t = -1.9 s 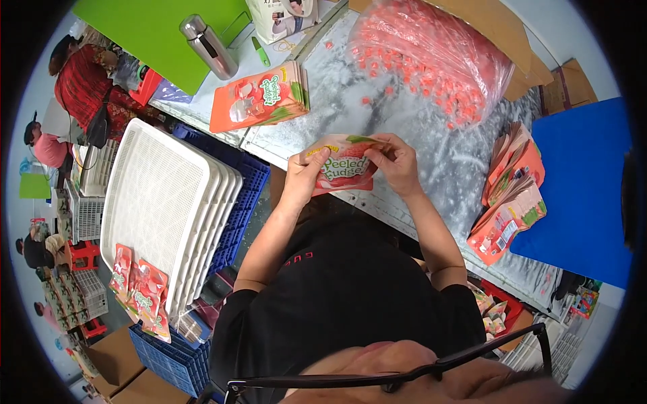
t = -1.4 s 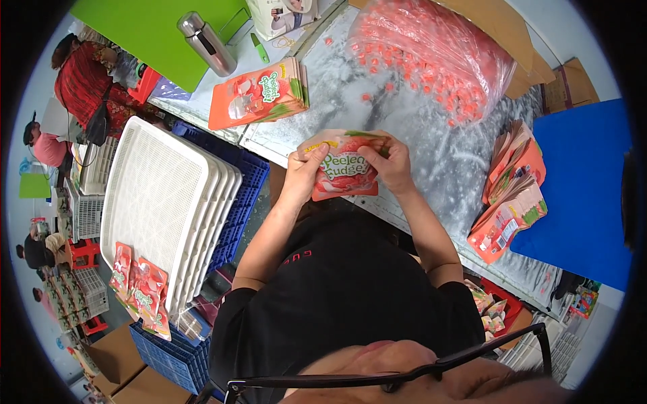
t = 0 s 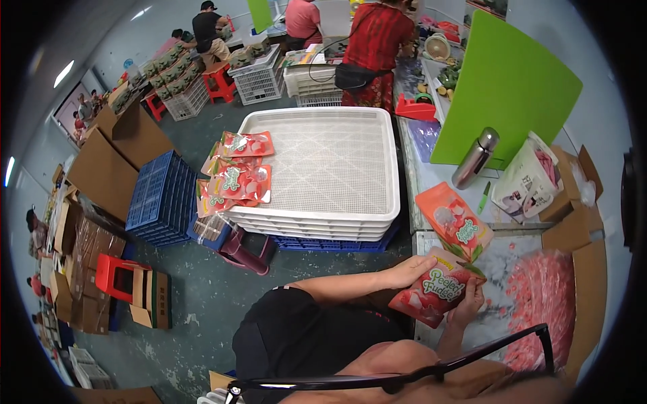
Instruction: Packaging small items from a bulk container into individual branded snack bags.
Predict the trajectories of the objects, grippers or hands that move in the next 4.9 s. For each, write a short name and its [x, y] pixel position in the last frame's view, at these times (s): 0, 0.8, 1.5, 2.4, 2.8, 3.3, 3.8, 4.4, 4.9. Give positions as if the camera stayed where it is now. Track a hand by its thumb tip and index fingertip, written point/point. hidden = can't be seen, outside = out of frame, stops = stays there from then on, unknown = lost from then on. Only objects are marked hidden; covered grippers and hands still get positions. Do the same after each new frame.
red Peeled Fudge snack pouch: [437, 289] [241, 159] [254, 153] stops
red Peeled Fudge snack pouch: [454, 220] [454, 220] [454, 220] [450, 218] [451, 218] [456, 214] [430, 281] [415, 280] [417, 308]
left hand: [434, 258]/[444, 271] [274, 166]/[263, 151] [473, 250]/[467, 238] [464, 251]/[459, 243] [461, 253]/[455, 243] [470, 249]/[458, 238] [451, 288]/[441, 279] [440, 302]/[436, 296] [419, 331]/[449, 323]
right hand: [473, 278]/[469, 272] [457, 291]/[452, 290] outside [475, 331]/[489, 322] [458, 272]/[477, 255] [449, 264]/[458, 246] [446, 299]/[456, 284] [405, 317]/[415, 299] [418, 323]/[417, 314]

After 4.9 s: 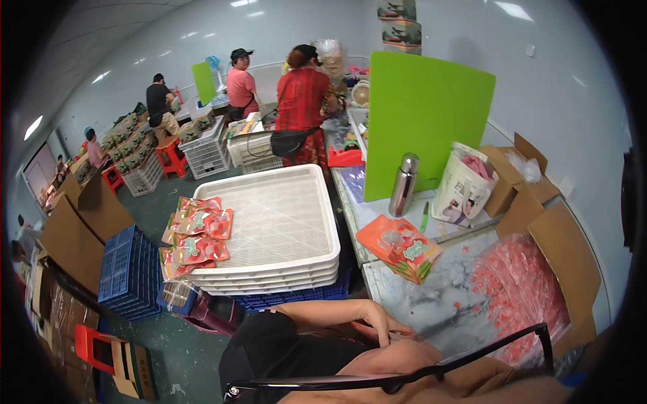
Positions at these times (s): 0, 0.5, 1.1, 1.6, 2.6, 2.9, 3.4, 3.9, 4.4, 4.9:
red Peeled Fudge snack pouch: [382, 331] [391, 329] [372, 328] [372, 327] [372, 327] [372, 326] [371, 325] [377, 322] [391, 329] [399, 326]
handful of pink wrapped candies: hidden hidden [472, 307] [459, 325] [459, 325] [459, 324] [445, 340] [445, 341] [446, 353] [441, 329]
left hand: [387, 350]/[420, 337] [385, 341]/[402, 336] [377, 337]/[395, 315] [370, 334]/[394, 315] [370, 335]/[394, 315] [369, 334]/[391, 316] [369, 333]/[392, 313] [374, 331]/[396, 309] [389, 340]/[413, 317] [402, 344]/[425, 318]
right hand: [386, 344]/[385, 338] [424, 335]/[424, 327] [459, 307]/[471, 299] [455, 339]/[474, 329] [459, 345]/[477, 338] [451, 320]/[464, 309] [440, 339]/[451, 328] [429, 343]/[447, 327] [441, 345]/[444, 346] [448, 322]/[445, 321]

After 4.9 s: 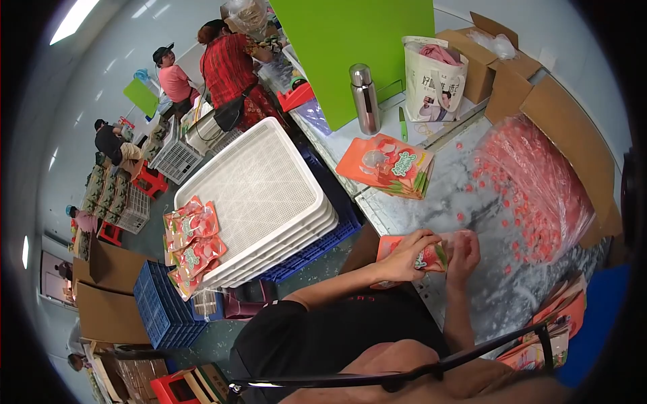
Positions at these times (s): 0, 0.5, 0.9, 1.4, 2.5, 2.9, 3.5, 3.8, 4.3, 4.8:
red Peeled Fudge snack pouch: [412, 256] [414, 251] [415, 246] [394, 246] [397, 249] [414, 248] [425, 243] [436, 246] [421, 234] [412, 239]
handful of pink wrapped candies: [458, 245] [443, 237] hidden hidden hidden hidden hidden hidden hidden hidden
handful of pink wrapped candies: hidden hidden [482, 181] [475, 193] [460, 241] [462, 248] [457, 234] [461, 232] hidden hidden
handful of pink wrapped candies: hidden hidden hidden hidden hidden hidden hidden hidden [516, 232] [483, 245]
left hand: [423, 272]/[437, 238] [421, 272]/[436, 240] [416, 259]/[423, 226] [399, 257]/[398, 224] [402, 259]/[404, 227] [413, 260]/[422, 225] [428, 264]/[438, 223] [437, 265]/[446, 223] [428, 252]/[427, 213] [420, 254]/[417, 216]
right hand: [463, 235]/[460, 235] [442, 242]/[446, 228] [452, 218]/[464, 203] [459, 195]/[470, 183] [440, 249]/[458, 227] [450, 245]/[456, 240] [440, 240]/[449, 222] [472, 225]/[463, 218] [503, 229]/[516, 221] [495, 243]/[499, 232]

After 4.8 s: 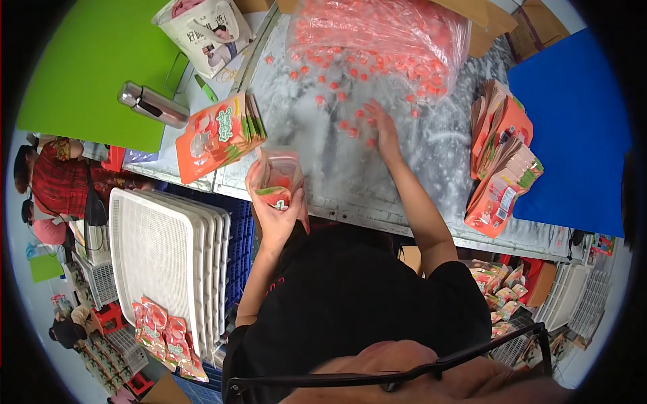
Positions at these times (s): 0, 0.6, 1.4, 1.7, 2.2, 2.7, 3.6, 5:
red Peeled Fudge snack pouch: [278, 188] [272, 194] [292, 180] [300, 179] [307, 170] [294, 184] [293, 216] [300, 209]
handful of pink wrapped candies: [360, 126] [351, 132] [348, 137] [321, 147] [316, 154] hidden hidden hidden
left hand: [298, 192]/[263, 166] [293, 198]/[257, 173] [309, 189]/[279, 158] [321, 186]/[292, 154] [328, 178]/[291, 146] [342, 179]/[295, 151] [316, 208]/[315, 196] [285, 184]/[293, 180]
right hand: [371, 116]/[369, 102] [349, 144]/[354, 122] [341, 143]/[336, 131] [309, 156]/[303, 138] [340, 113]/[316, 120] [318, 183]/[311, 174] [328, 203]/[311, 193] [322, 167]/[323, 168]

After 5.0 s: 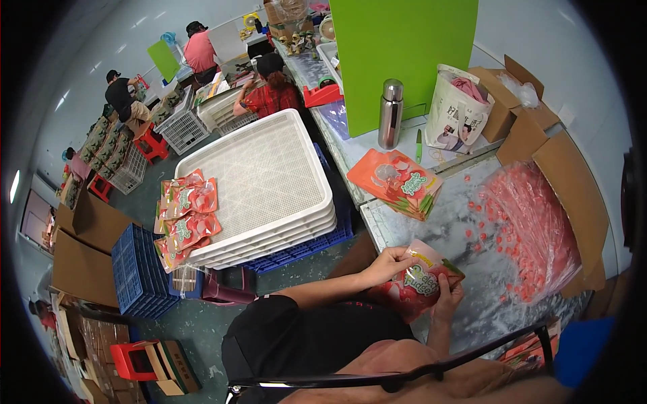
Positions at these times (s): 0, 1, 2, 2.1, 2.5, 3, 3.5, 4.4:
red Peeled Fudge snack pouch: [416, 281] [413, 284] [216, 156] [209, 156] [196, 176] [187, 173] [197, 170] [197, 170]
left hand: [416, 258]/[420, 261] [415, 270]/[419, 266] [190, 169]/[198, 164] [180, 167]/[186, 163] [208, 172]/[192, 168] [211, 168]/[201, 159] [421, 230]/[419, 218] [428, 188]/[421, 186]
right hand: [442, 273]/[442, 274] [426, 276]/[427, 271] [423, 231]/[419, 226] [424, 232]/[420, 229] [420, 232]/[421, 236] [442, 227]/[454, 212] [441, 248]/[447, 236] unknown

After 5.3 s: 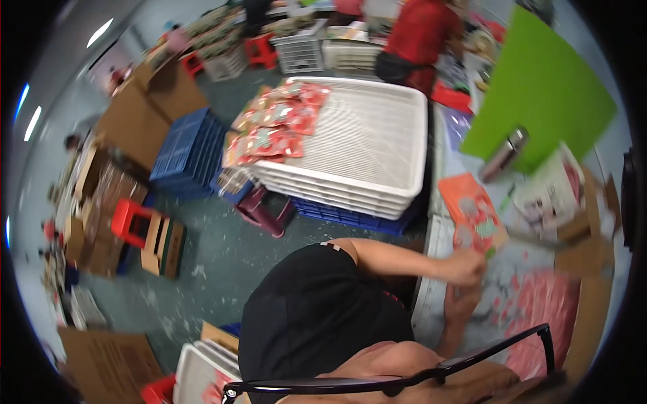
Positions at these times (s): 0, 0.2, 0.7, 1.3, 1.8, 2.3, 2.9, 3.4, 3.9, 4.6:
red Peeled Fudge snack pouch: [465, 247] [437, 247] [409, 294] [419, 292] [423, 288] [420, 279] [431, 281] [452, 289] [463, 294] [473, 299]
handful of pink wrapped candies: hidden hidden hidden [512, 291] [471, 320] [465, 317] [454, 312] [481, 322] [479, 312] [481, 317]
left hand: [474, 277]/[474, 273] [462, 289]/[464, 283] [416, 315]/[434, 314] [418, 300]/[439, 290] [418, 294]/[442, 284] [415, 284]/[442, 270] [422, 289]/[448, 274] [436, 304]/[468, 287] [445, 314]/[481, 289] [454, 318]/[489, 292]
right hand: [452, 281]/[460, 273] [431, 290]/[435, 277] [421, 312]/[415, 303] [502, 280]/[516, 278] [494, 345]/[502, 333] [490, 326]/[499, 322] [442, 304]/[456, 300] [496, 323]/[492, 319] [489, 310]/[490, 305] [499, 317]/[499, 306]

